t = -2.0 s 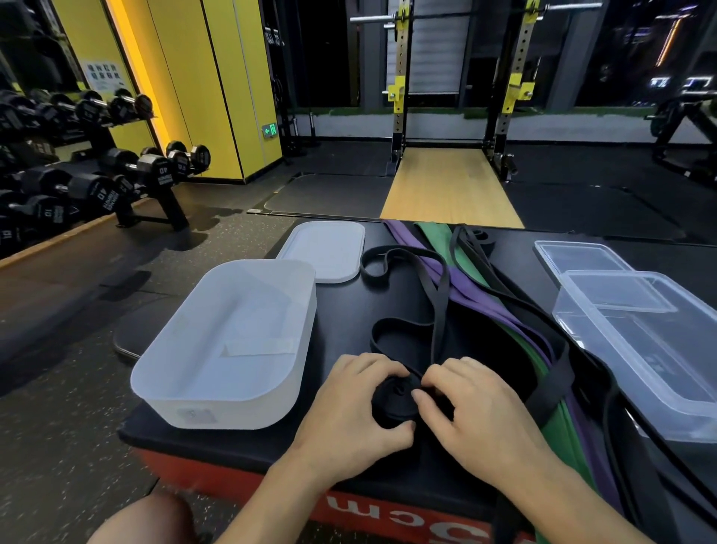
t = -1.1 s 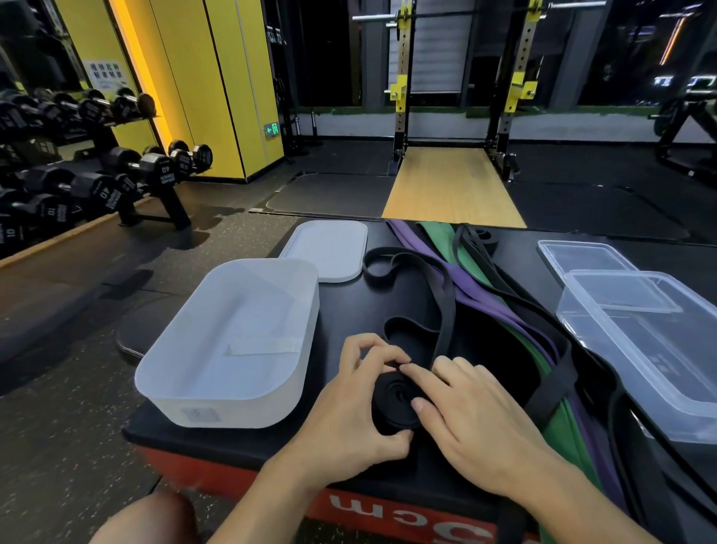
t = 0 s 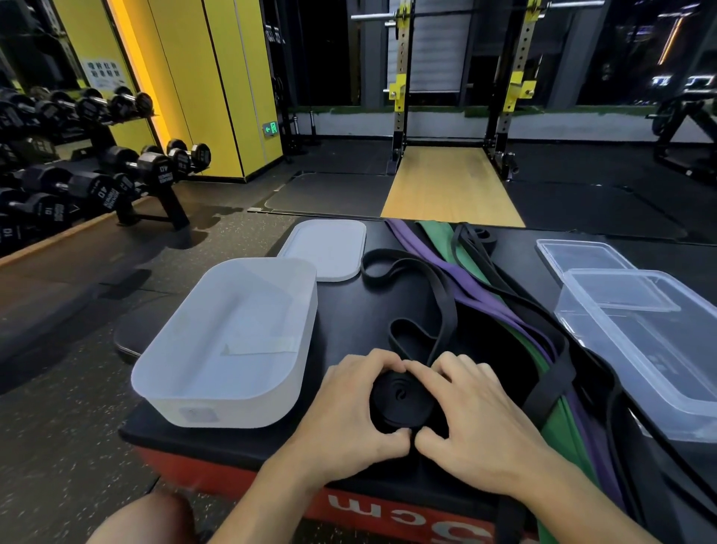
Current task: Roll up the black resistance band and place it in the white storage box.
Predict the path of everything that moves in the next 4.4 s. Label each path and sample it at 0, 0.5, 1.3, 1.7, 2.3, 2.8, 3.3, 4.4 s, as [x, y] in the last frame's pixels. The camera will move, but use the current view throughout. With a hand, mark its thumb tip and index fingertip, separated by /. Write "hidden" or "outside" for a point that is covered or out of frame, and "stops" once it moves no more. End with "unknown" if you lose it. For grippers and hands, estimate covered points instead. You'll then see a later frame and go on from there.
left hand: [410, 435]/[410, 374] [406, 404]/[411, 372] [424, 409]/[406, 363] [418, 406]/[411, 369] [417, 409]/[413, 355] [423, 409]/[398, 372] [419, 409]/[414, 370] [419, 411]/[425, 379]
right hand: [419, 429]/[399, 359] [395, 428]/[402, 371] [417, 405]/[406, 345] [403, 433]/[404, 376] [416, 425]/[399, 358] [403, 432]/[405, 372] [388, 429]/[409, 369] [434, 369]/[434, 365]

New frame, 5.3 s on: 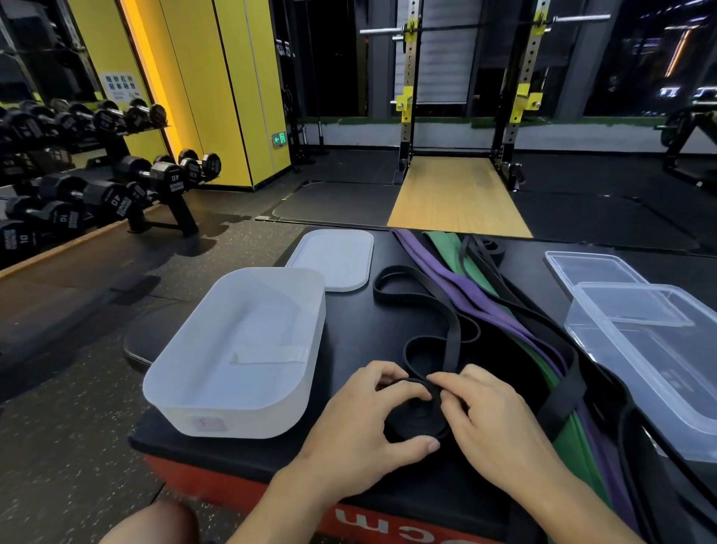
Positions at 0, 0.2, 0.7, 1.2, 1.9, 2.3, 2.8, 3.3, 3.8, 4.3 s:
left hand: [439, 444]/[434, 390] [440, 446]/[433, 391] [438, 450]/[433, 395] [424, 446]/[424, 387] [410, 416]/[424, 367] [430, 418]/[424, 382] [423, 417]/[416, 389] [425, 412]/[414, 390] [432, 419]/[424, 389] [424, 418]/[422, 385]
right hand: [441, 387]/[425, 370] [442, 388]/[434, 384] [446, 393]/[430, 371] [425, 438]/[417, 355] [409, 453]/[408, 367] [394, 454]/[419, 376] [404, 445]/[413, 368] [403, 444]/[419, 355] [394, 445]/[433, 397] [408, 451]/[416, 374]

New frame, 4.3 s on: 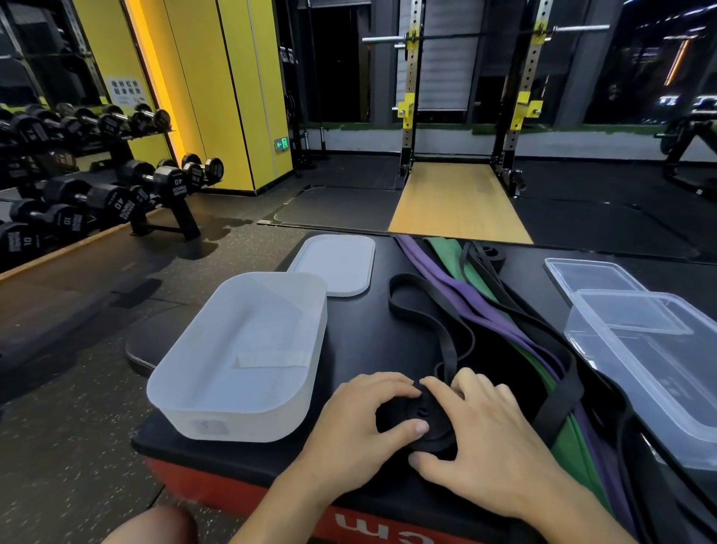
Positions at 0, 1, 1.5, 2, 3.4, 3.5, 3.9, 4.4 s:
left hand: [424, 423]/[423, 390] [425, 422]/[417, 387] [429, 421]/[409, 384] [431, 423]/[409, 383] [415, 418]/[426, 385] stops
right hand: [408, 456]/[416, 380] [414, 451]/[415, 383] [394, 455]/[429, 390] [433, 433]/[420, 361] [397, 456]/[418, 368] [399, 456]/[419, 365] [400, 465]/[413, 379] [429, 429]/[415, 369]

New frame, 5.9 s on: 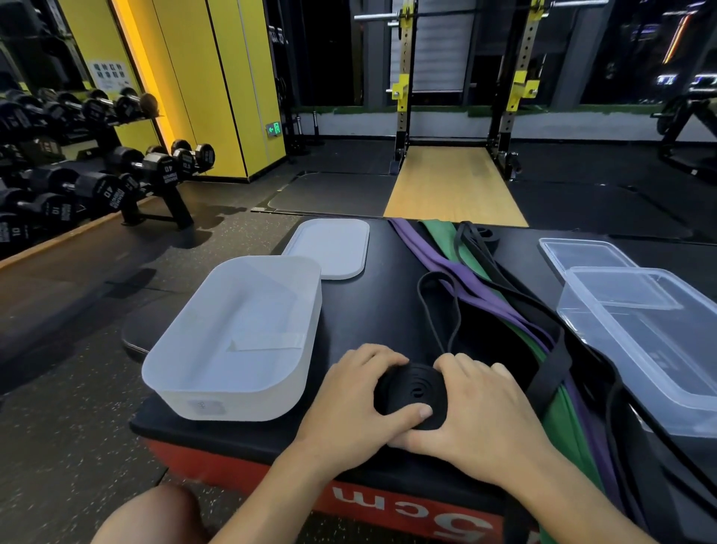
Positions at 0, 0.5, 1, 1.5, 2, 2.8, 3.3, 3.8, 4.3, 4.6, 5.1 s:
left hand: [428, 407]/[415, 364] [419, 399]/[404, 358] [418, 401]/[398, 364] [404, 392]/[402, 354] [420, 399]/[402, 358] [399, 384]/[403, 366] [414, 402]/[416, 364] [425, 405]/[418, 379] [420, 403]/[413, 372] [404, 379]/[410, 348] [407, 368]/[397, 342]
right hand: [386, 439]/[433, 388] [389, 437]/[423, 382] [390, 439]/[418, 360] [401, 444]/[411, 350] [390, 435]/[416, 357] [411, 425]/[418, 347] [404, 447]/[422, 332] [394, 441]/[410, 350] [395, 449]/[412, 341] [409, 447]/[408, 343] [418, 444]/[408, 355]

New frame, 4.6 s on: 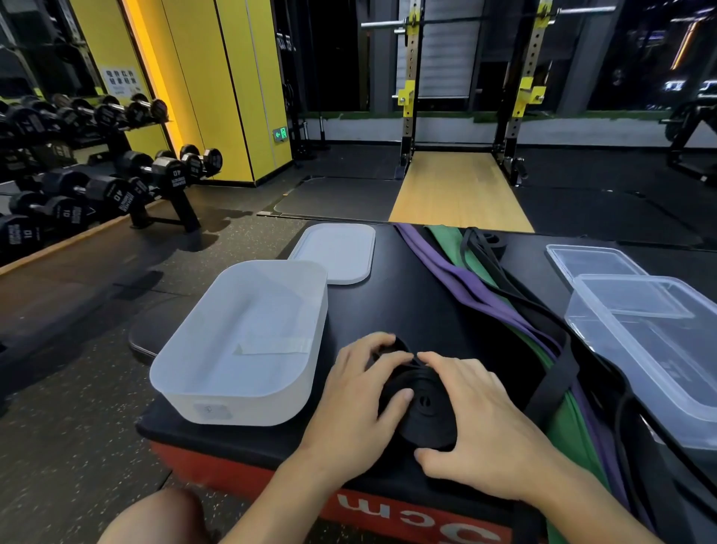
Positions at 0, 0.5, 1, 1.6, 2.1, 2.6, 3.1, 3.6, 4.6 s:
black resistance band: [422, 404] [425, 404] [432, 390] [430, 392] [428, 393] [429, 396] [439, 383] [437, 383] [429, 379]
left hand: [409, 386]/[415, 354] [412, 375]/[402, 349] [399, 373]/[402, 372] [394, 384]/[403, 364] [395, 380]/[407, 353] [407, 373]/[401, 351] [421, 368]/[421, 349] [418, 368]/[407, 346] [397, 394]/[390, 384]
right hand: [413, 455]/[413, 350] [422, 452]/[413, 361] [424, 427]/[433, 355] [414, 421]/[424, 341] [405, 423]/[423, 340] [408, 442]/[423, 343] [409, 421]/[449, 345] [416, 424]/[432, 329] [433, 421]/[432, 355]

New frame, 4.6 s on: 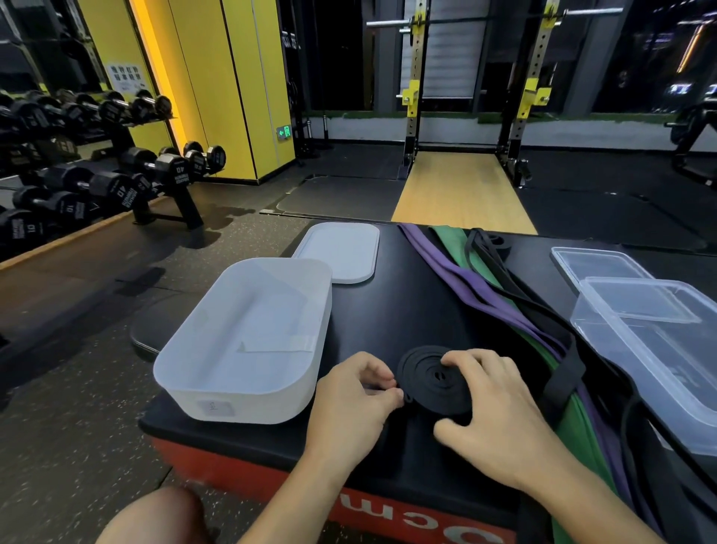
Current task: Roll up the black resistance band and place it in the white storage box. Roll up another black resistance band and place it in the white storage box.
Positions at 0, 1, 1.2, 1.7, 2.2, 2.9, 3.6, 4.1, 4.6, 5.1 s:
black resistance band: [435, 380] [434, 365] [420, 341] [262, 320] [224, 365] [220, 369] [224, 371] [229, 371] stops
left hand: [402, 395]/[395, 385] [403, 382]/[411, 376] [397, 364]/[400, 348] [197, 316]/[212, 296] [186, 355]/[194, 302] [181, 356]/[195, 303] [188, 332]/[209, 317] [286, 308]/[302, 299] [426, 336]/[436, 328] [496, 354]/[500, 331]
right hand: [438, 423]/[438, 357] [407, 398]/[437, 353] [397, 378]/[421, 332] [246, 351]/[269, 307] [216, 388]/[236, 348] [207, 395]/[233, 365] [222, 374]/[242, 352] [329, 307]/[314, 302] [484, 323]/[485, 324] [526, 346]/[526, 332]

